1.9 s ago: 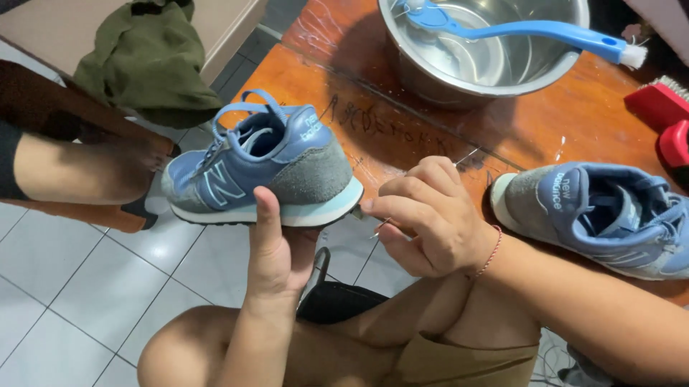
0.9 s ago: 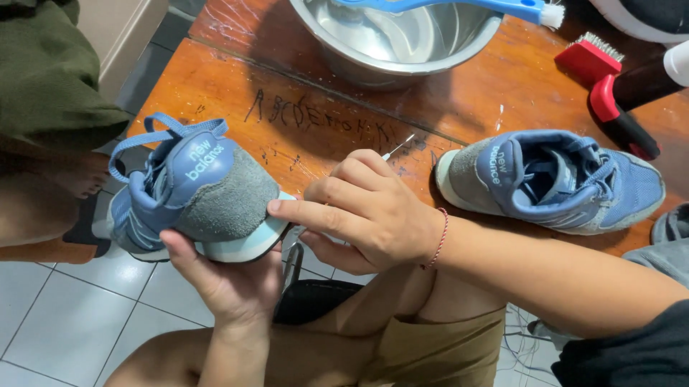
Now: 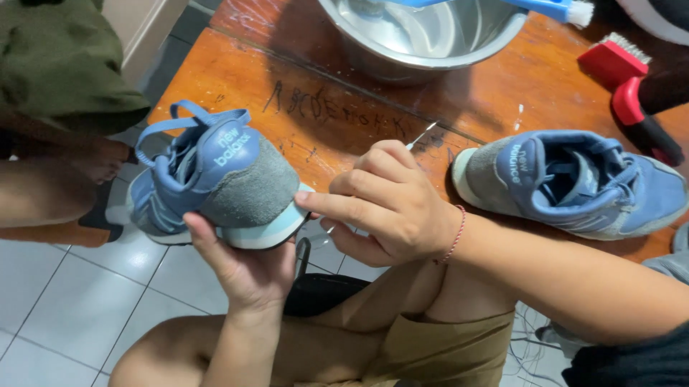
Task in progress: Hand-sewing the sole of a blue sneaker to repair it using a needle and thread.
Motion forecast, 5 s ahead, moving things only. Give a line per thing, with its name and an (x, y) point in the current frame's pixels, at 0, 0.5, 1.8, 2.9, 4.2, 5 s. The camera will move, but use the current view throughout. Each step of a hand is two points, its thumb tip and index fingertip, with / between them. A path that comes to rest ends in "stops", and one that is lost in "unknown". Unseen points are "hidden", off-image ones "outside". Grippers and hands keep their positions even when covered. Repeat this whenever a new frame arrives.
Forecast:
blue and gray sneaker: (219, 183) (222, 188) (227, 192) stops
left hand: (189, 220)/(213, 164) (190, 220)/(233, 163) (213, 223)/(247, 168) (211, 223)/(247, 174) stops
right hand: (328, 214)/(300, 193) (334, 216)/(309, 183) (336, 191)/(312, 193) (336, 186)/(317, 193) (327, 186)/(320, 193) (327, 184)/(317, 193)

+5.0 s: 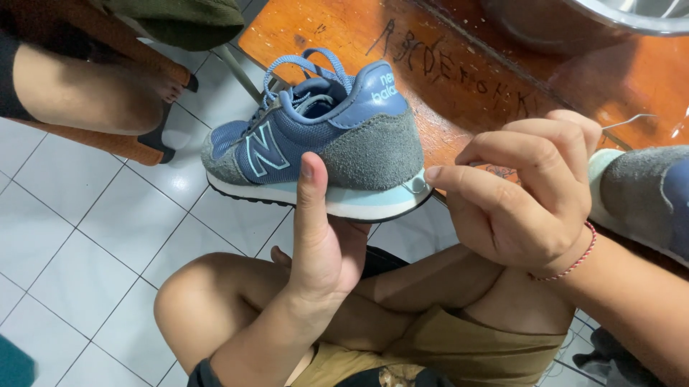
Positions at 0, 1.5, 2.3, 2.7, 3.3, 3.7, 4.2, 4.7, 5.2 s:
thin double-ended metal pick: (527, 151) (515, 145) (513, 146) (512, 146) (511, 146) (505, 147) (498, 151) (497, 157) (503, 150)
left hand: (306, 169)/(342, 124) (290, 159)/(352, 129) (288, 155)/(349, 129) (288, 157)/(347, 128) (289, 157)/(346, 128) (287, 157)/(347, 128) (283, 157)/(346, 127) (282, 154)/(347, 127) (284, 151)/(347, 126)
right hand: (443, 158)/(433, 167) (450, 156)/(460, 165) (453, 165)/(442, 166) (450, 158)/(444, 166) (447, 154)/(446, 166) (445, 161)/(439, 164) (438, 172)/(435, 176) (443, 175)/(437, 182) (444, 162)/(440, 162)

